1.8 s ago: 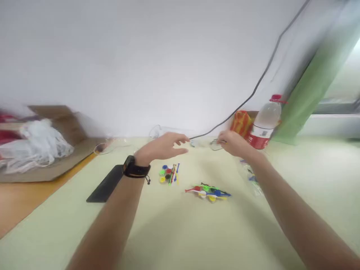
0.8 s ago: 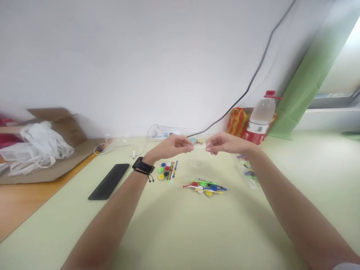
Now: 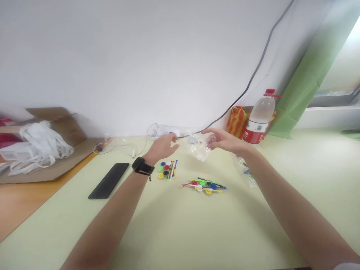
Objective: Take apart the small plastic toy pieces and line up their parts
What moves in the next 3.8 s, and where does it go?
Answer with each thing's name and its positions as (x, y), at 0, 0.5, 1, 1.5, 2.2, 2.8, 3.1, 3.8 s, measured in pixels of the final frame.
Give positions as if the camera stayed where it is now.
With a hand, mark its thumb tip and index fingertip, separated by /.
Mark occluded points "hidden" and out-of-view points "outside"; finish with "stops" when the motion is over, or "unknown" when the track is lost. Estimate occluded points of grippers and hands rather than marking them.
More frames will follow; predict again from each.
small clear plastic bag: (198, 147) (197, 153) (195, 155) (192, 157) (186, 152) (186, 160) stops
left hand: (181, 145)/(178, 142) (202, 171)/(204, 136) (200, 165)/(203, 162) (202, 161)/(205, 171) (190, 150)/(204, 151) (202, 163)/(215, 158) (198, 164)/(210, 156) (194, 165)/(202, 151)
right hand: (209, 148)/(202, 136) (205, 144)/(202, 143) (206, 161)/(199, 154) (204, 162)/(193, 157) (206, 152)/(201, 150) (215, 182)/(190, 165) (219, 182)/(190, 164) (219, 175)/(195, 163)

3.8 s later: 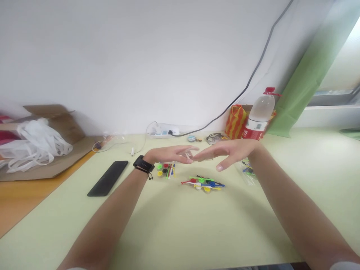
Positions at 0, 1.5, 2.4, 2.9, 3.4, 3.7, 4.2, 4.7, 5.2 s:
small clear plastic bag: (187, 156) (178, 149) (184, 152) (187, 152) (184, 154) stops
red plastic stick-and-disc toy: (193, 181) (211, 131) (203, 142) (199, 150) hidden hidden hidden hidden hidden
black plastic stick-and-disc toy: (208, 179) (208, 179) (208, 179) (208, 179) (208, 179) (208, 179) (209, 160) (213, 133) (210, 130)
left hand: (193, 163)/(201, 149) (179, 150)/(187, 144) (190, 151)/(200, 145) (193, 153)/(203, 148) (191, 153)/(201, 147) (190, 152)/(199, 147) (188, 149)/(200, 146) stops
right hand: (217, 173)/(194, 161) (213, 126)/(213, 128) (209, 136)/(208, 135) (203, 143)/(203, 141) (211, 155)/(210, 157) (203, 181)/(201, 177) (207, 155)/(208, 153) (221, 125)/(223, 124) (220, 124)/(222, 124)

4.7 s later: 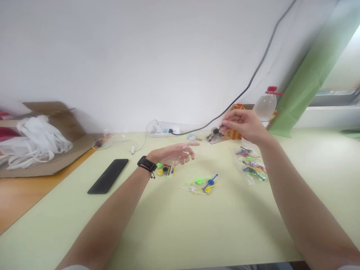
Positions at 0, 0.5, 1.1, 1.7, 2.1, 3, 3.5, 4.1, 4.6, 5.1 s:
small clear plastic bag: (184, 153) (186, 153) (192, 147) (190, 145) (186, 142) (198, 151) (199, 151) (201, 151) (200, 151) (197, 151)
black plastic stick-and-disc toy: (215, 131) (212, 129) (199, 143) (188, 151) (186, 149) (191, 149) (195, 153) (194, 154) (194, 153) (190, 153)
green plastic stick-and-disc toy: (199, 181) (199, 181) (199, 181) (199, 181) (198, 180) (221, 123) (204, 137) (209, 141) (202, 159) (198, 159)
left hand: (188, 147)/(200, 146) (188, 146)/(201, 146) (188, 143)/(203, 144) (187, 140)/(201, 140) (185, 130)/(197, 141) (199, 153)/(195, 145) (204, 161)/(200, 153) (203, 161)/(200, 155) (201, 160)/(199, 153) (197, 160)/(195, 152)
right hand: (223, 124)/(224, 123) (222, 122)/(224, 123) (206, 138)/(206, 139) (210, 132)/(210, 142) (200, 185)/(196, 182) (225, 115)/(226, 115) (208, 131)/(205, 130) (214, 135)/(209, 130) (217, 137)/(214, 136) (210, 198)/(208, 185)

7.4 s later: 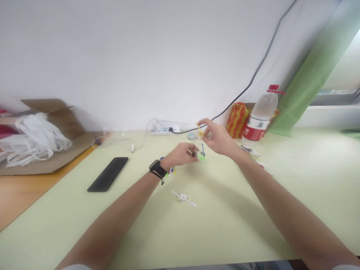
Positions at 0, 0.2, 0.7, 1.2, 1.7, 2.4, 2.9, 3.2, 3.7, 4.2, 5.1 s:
black plastic stick-and-disc toy: (193, 154) (194, 154) (193, 153) (197, 145) (201, 153) (200, 152) (200, 150) (200, 149) (203, 147) (203, 147) hidden
green plastic stick-and-disc toy: (202, 158) (202, 158) (201, 158) (206, 154) (210, 159) (205, 161) (198, 157) (199, 157) (200, 161) stops
blue plastic stick-and-disc toy: (203, 153) (203, 153) (204, 153) (210, 151) (212, 157) (210, 158) (204, 158) (204, 160) (205, 160) (205, 161) (206, 158)
yellow plastic stick-and-disc toy: (200, 127) (202, 135) (201, 155) (204, 153) (207, 158) (205, 158) (201, 156) (202, 157) (206, 156) (206, 158) (203, 155)
left hand: (199, 161)/(199, 154) (199, 161)/(199, 153) (199, 160)/(198, 152) (199, 158)/(200, 147) (203, 161)/(203, 159) (199, 146)/(200, 149) (202, 147)/(201, 144) (203, 163)/(203, 157) (200, 168)/(199, 160) (202, 165)/(202, 158) (204, 159)/(202, 157)
right hand: (204, 138)/(199, 129) (205, 141)/(203, 137) (203, 135)/(205, 138) (209, 143)/(208, 146) (212, 139)/(208, 141) (207, 139)/(204, 142) (201, 143)/(201, 144) (203, 143)/(206, 142) (209, 139)/(210, 139) (206, 139)/(209, 141) (203, 141)/(205, 139)

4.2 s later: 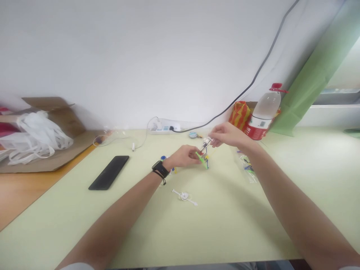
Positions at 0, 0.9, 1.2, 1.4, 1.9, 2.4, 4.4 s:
small clear plastic bag: (205, 153) (204, 154) (205, 154) (205, 161) (202, 168) (202, 166) (198, 167)
green plastic stick-and-disc toy: (202, 160) (203, 160) (204, 163) (206, 165) (203, 174) stops
blue plastic stick-and-disc toy: (206, 160) (208, 157) (208, 160) (208, 163) (208, 172) stops
yellow plastic stick-and-disc toy: (207, 157) (204, 154) (205, 157) (206, 161) (204, 169) stops
white plastic stick-and-disc toy: (184, 196) (184, 196) (184, 196) (184, 196) (198, 207) (213, 139) (197, 162)
left hand: (203, 164)/(204, 157) (205, 158)/(203, 156) (206, 159)/(205, 157) (205, 168)/(204, 161) (203, 176)/(202, 168) (203, 175)/(203, 172) (203, 175)/(201, 174)
right hand: (207, 138)/(210, 140) (205, 140)/(206, 138) (209, 136)/(208, 136) (188, 192)/(186, 189) (200, 211)/(201, 215) (214, 142)/(215, 139) (201, 153)/(201, 157)

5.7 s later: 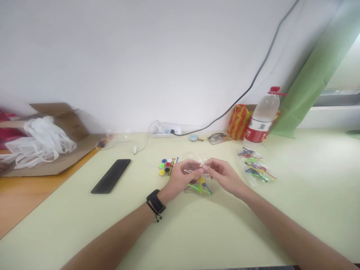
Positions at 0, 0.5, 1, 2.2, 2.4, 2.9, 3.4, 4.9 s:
small clear plastic bag: (200, 180) (199, 180) (204, 185) (202, 186) (202, 185) (200, 184) (202, 184) (204, 187)
red plastic stick-and-disc toy: (195, 184) (193, 185) (198, 190) (196, 193) (195, 190) (195, 188) (195, 190) (198, 192)
green plastic stick-and-disc toy: (200, 189) (199, 191) (205, 196) (202, 200) (202, 197) (200, 196) (202, 198) (204, 199)
blue plastic stick-and-disc toy: (206, 187) (206, 188) (212, 192) (209, 194) (208, 193) (207, 191) (209, 192) (211, 194)
yellow plastic stick-and-disc toy: (202, 180) (202, 180) (208, 185) (205, 188) (205, 186) (204, 184) (205, 186) (207, 187)
white plastic stick-and-disc toy: (197, 173) (197, 174) (203, 179) (201, 182) (200, 180) (200, 178) (201, 179) (202, 181)
left hand: (205, 172)/(201, 167) (194, 162)/(200, 167) (198, 166)/(200, 171) (196, 167)/(195, 165) (195, 166)/(194, 163) (192, 160)/(193, 161) (197, 166)/(197, 165) (198, 168)/(198, 168)
right hand: (203, 168)/(203, 172) (206, 167)/(208, 156) (207, 164)/(207, 161) (208, 166)/(209, 168) (210, 165)/(208, 164) (214, 165)/(207, 167) (207, 164)/(207, 167) (206, 166)/(206, 169)

